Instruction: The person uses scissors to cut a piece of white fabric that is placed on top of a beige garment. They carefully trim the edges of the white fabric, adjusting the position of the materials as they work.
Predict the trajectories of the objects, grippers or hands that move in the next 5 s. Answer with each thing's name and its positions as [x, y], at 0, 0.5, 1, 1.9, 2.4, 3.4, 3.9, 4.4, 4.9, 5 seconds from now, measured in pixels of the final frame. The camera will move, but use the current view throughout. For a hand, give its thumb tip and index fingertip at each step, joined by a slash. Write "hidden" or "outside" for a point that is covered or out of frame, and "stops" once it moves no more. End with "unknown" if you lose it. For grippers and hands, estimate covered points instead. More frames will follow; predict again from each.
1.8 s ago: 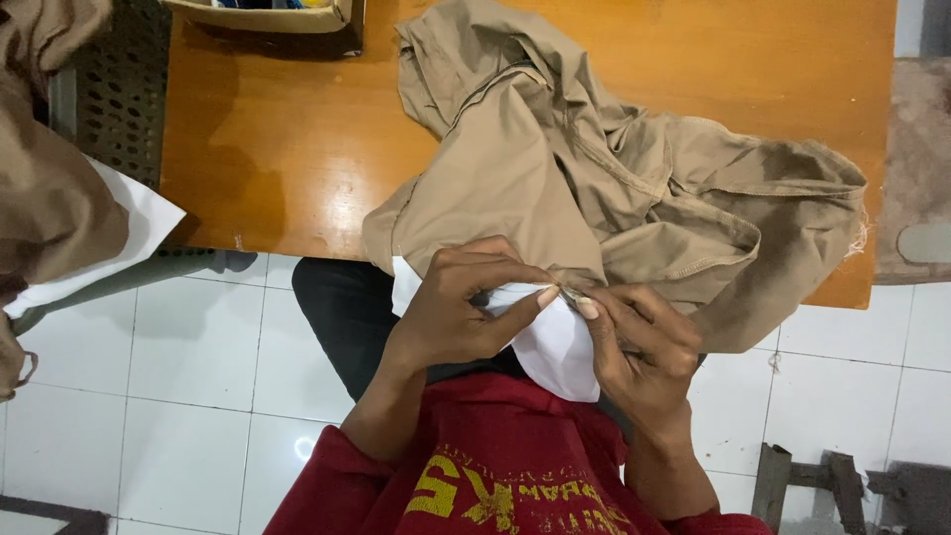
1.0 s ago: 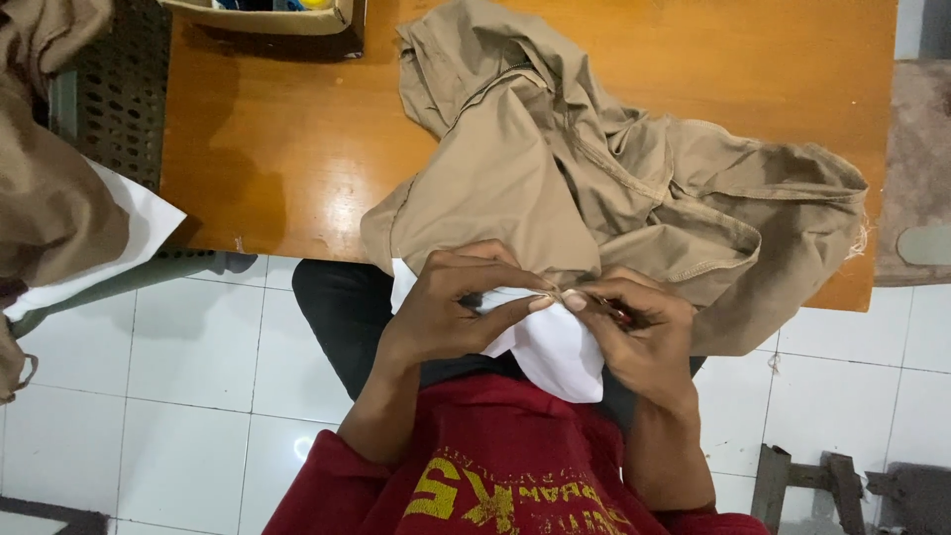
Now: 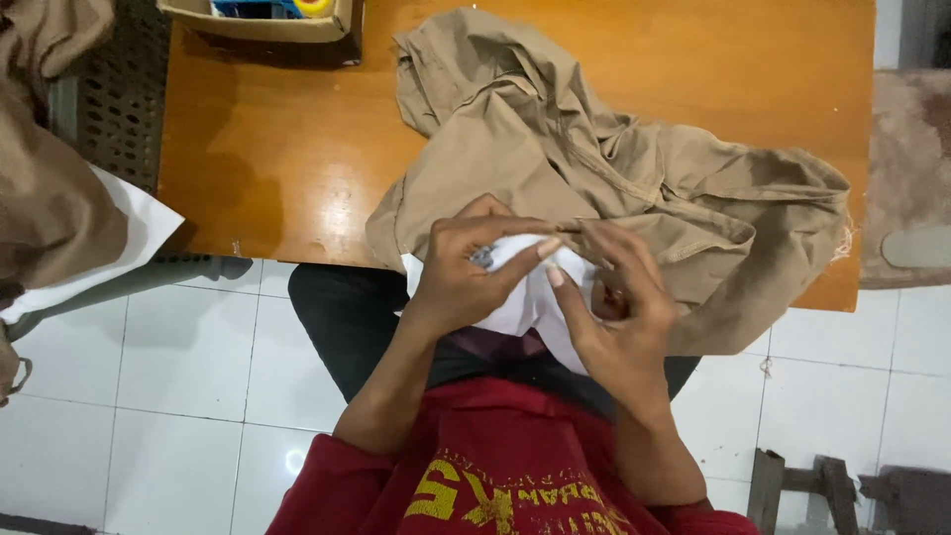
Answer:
red thread snips: [612, 302] [659, 308] [680, 329] [655, 354] [657, 349] [635, 295] [671, 284] [630, 279] [620, 261] [626, 260]
left hand: [554, 245]/[558, 225] [486, 261]/[483, 253] [493, 267]/[493, 272] [481, 303]/[456, 331] [477, 295]/[478, 269] [510, 303]/[505, 289] [503, 297]/[497, 305] [514, 271]/[510, 298] [518, 265]/[503, 291] [519, 273]/[510, 293]
right hand: [553, 267]/[578, 228] [610, 269]/[627, 251] [626, 286]/[634, 272] [600, 287]/[593, 291] [602, 294]/[604, 305] [565, 267]/[560, 286] [598, 265]/[598, 294] [551, 281]/[557, 247] [570, 239]/[566, 252] [580, 229]/[576, 242]

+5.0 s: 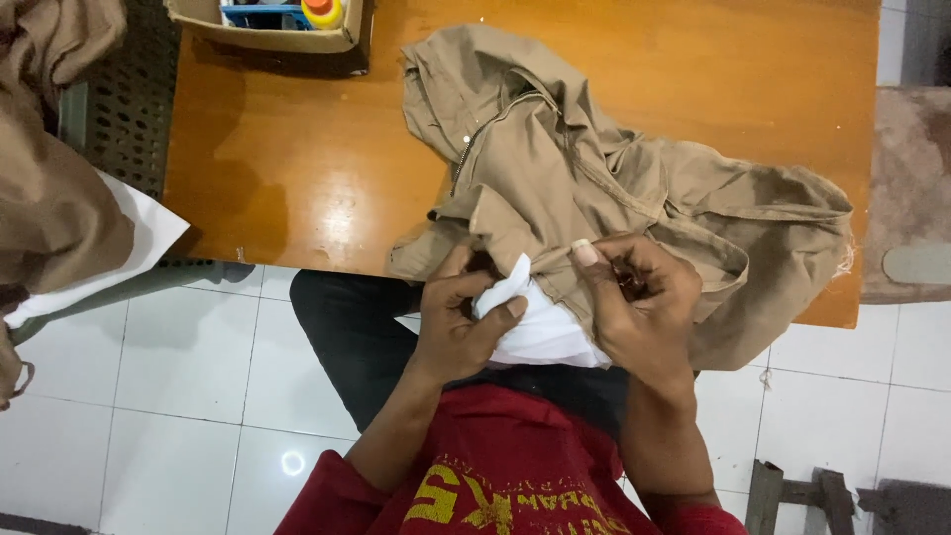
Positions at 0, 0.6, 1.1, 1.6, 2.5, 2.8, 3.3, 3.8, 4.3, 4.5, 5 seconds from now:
red thread snips: [630, 278] [596, 293] [606, 306] [620, 301] [633, 285] [621, 279] [604, 284] [620, 317] [586, 334] [570, 336] [621, 316]
left hand: [524, 289]/[514, 308] [516, 273]/[506, 283] [497, 270]/[494, 277] [535, 295]/[511, 262] [537, 300]/[529, 279] [541, 300]/[530, 297] [528, 289]/[517, 286] [530, 285]/[521, 280] [535, 291]/[530, 279] [536, 283]/[522, 269] [531, 277]/[522, 263]
right hand: [585, 246]/[580, 259] [538, 286]/[551, 283] [560, 292]/[564, 306] [578, 285]/[569, 278] [570, 271]/[569, 286] [567, 272]/[567, 286] [555, 276]/[553, 281] [570, 280]/[561, 264] [581, 287]/[561, 279] [569, 294]/[552, 282] [578, 271]/[563, 271]

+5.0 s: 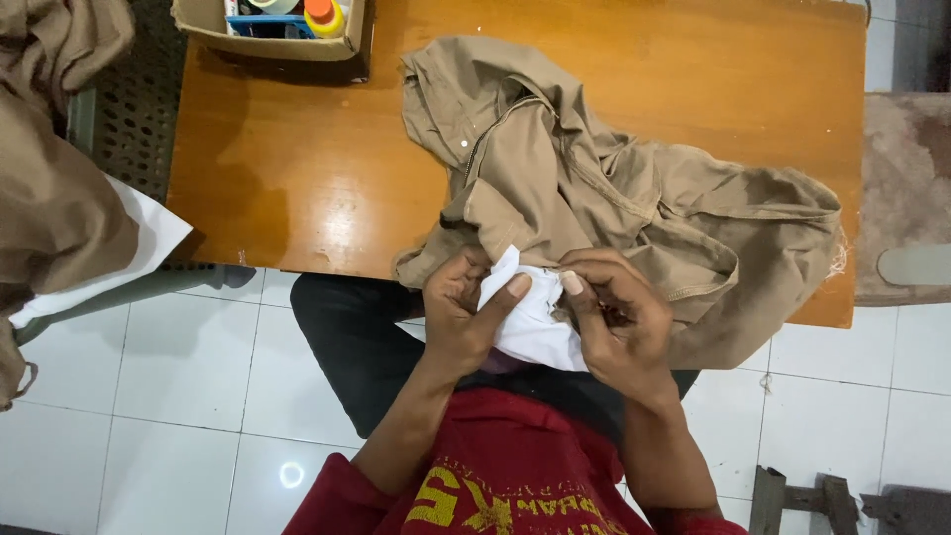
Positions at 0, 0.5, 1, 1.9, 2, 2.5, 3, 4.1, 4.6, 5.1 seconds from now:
red thread snips: [615, 314] [612, 304] [596, 296] [622, 302] [621, 307] [661, 328] [597, 338] [622, 370] [624, 365] [635, 352]
left hand: [528, 277]/[519, 264] [527, 298]/[515, 293] [525, 295]/[513, 288] [508, 283]/[496, 270] [506, 282]/[492, 267] [489, 251]/[441, 209] [479, 256]/[432, 217] [537, 293]/[520, 293] [550, 296]/[544, 291] [554, 299]/[555, 291]
right hand: [573, 270]/[558, 270] [560, 277]/[556, 279] [561, 272]/[552, 284] [581, 254]/[571, 269] [580, 260]/[573, 276] [613, 275]/[604, 286] [554, 299]/[548, 291] [588, 329]/[594, 319] [568, 319]/[588, 308] [574, 315]/[580, 310]

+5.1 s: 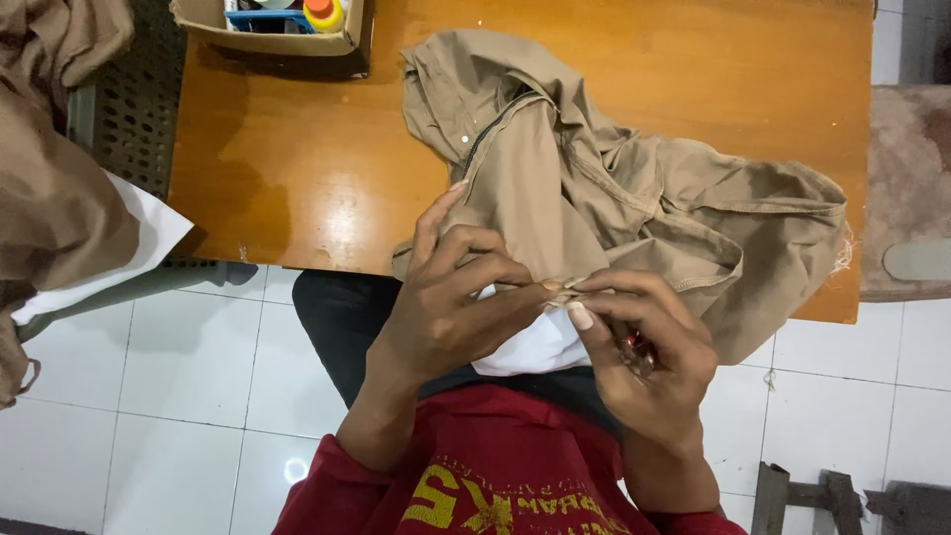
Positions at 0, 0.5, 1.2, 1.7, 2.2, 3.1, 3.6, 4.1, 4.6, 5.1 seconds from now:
red thread snips: [637, 348] [624, 350] [650, 340] [623, 331] [597, 322] [585, 324] [610, 336] [630, 311] [559, 443] [633, 344]
left hand: [555, 294]/[556, 286] [559, 297]/[549, 289] [558, 295]/[541, 290] [560, 291]/[545, 292] [549, 289]/[551, 299] [549, 289]/[545, 302] [543, 284]/[537, 303] [545, 280]/[539, 289] [544, 258]/[541, 263] [542, 270]/[542, 266]
right hand: [576, 311]/[581, 305] [556, 313]/[567, 290] [595, 303]/[601, 305] [642, 384]/[615, 312] [603, 321]/[602, 307] [590, 322]/[593, 314] [600, 335]/[604, 310] [571, 297]/[573, 285] [550, 412]/[511, 422] [571, 310]/[614, 281]

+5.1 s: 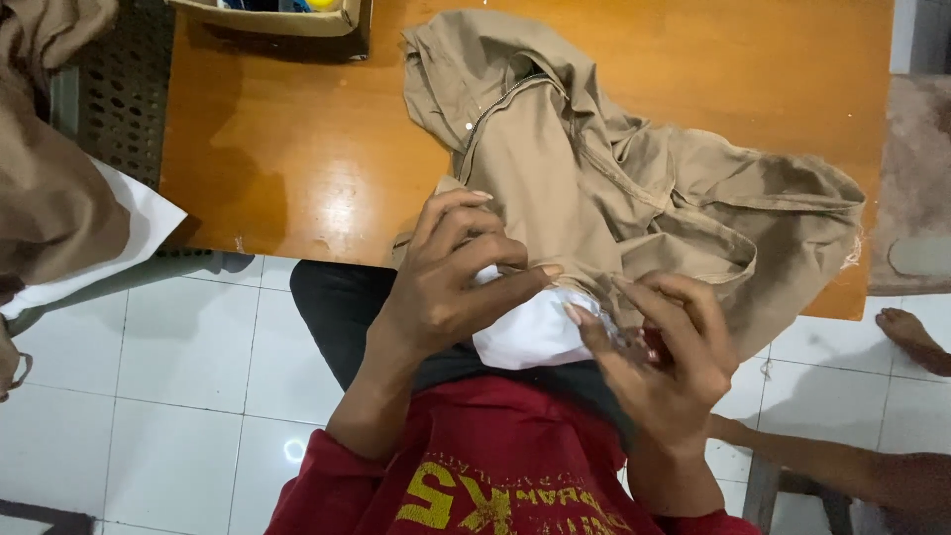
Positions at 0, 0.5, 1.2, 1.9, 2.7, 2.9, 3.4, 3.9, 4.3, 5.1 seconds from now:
red thread snips: [642, 345] [644, 382] [598, 381] [603, 388] [645, 363] [641, 382] [619, 381] [612, 382] [612, 341] [617, 345]
left hand: [550, 269]/[551, 266] [557, 287]/[549, 291] [557, 287]/[554, 292] [557, 286]/[557, 290] [548, 283]/[547, 284] [547, 280]/[545, 284] [526, 335]/[522, 325] [563, 303]/[553, 290] [522, 252]/[514, 244] [511, 251]/[490, 237]
right hand: [577, 309]/[624, 279] [615, 312]/[619, 313] [572, 307]/[571, 313] [585, 305]/[578, 310] [602, 326]/[617, 302] [600, 322]/[617, 314] [601, 304]/[580, 312] [592, 309]/[577, 325] [557, 305]/[586, 288] [568, 310]/[579, 311]

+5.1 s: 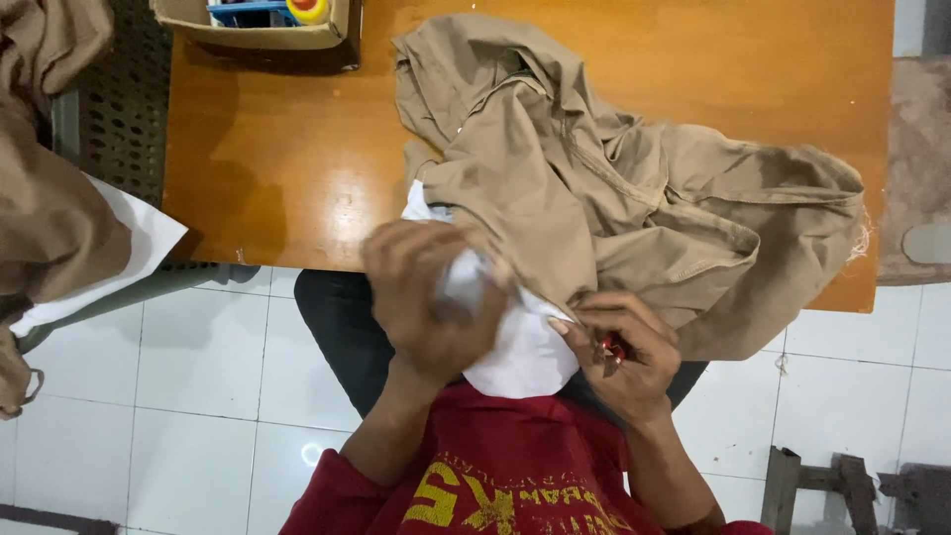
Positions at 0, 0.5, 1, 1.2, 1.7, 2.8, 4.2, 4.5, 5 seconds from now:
beige trousers with white pocket lining: [606, 196] [605, 203] [607, 209] [610, 209] [609, 209] [626, 208] [625, 215] [612, 209] [606, 207]
red thread snips: [611, 349] [616, 344] [624, 336] [636, 327] [682, 300] hidden [793, 300] [762, 320] [741, 303]
left hand: [494, 260]/[474, 246] [521, 281]/[525, 290] [583, 346]/[552, 337] [565, 325]/[558, 341] [467, 279]/[456, 291] [437, 169]/[447, 162] [398, 154]/[405, 152] [334, 165]/[341, 162] [340, 169]/[326, 163]
right hand: [561, 315]/[571, 316] [570, 312]/[570, 303] [575, 299]/[574, 296] [580, 291]/[572, 302] [633, 266]/[624, 282] [656, 273]/[660, 274] [758, 239]/[823, 195] [722, 262]/[723, 327] [708, 262]/[695, 267]

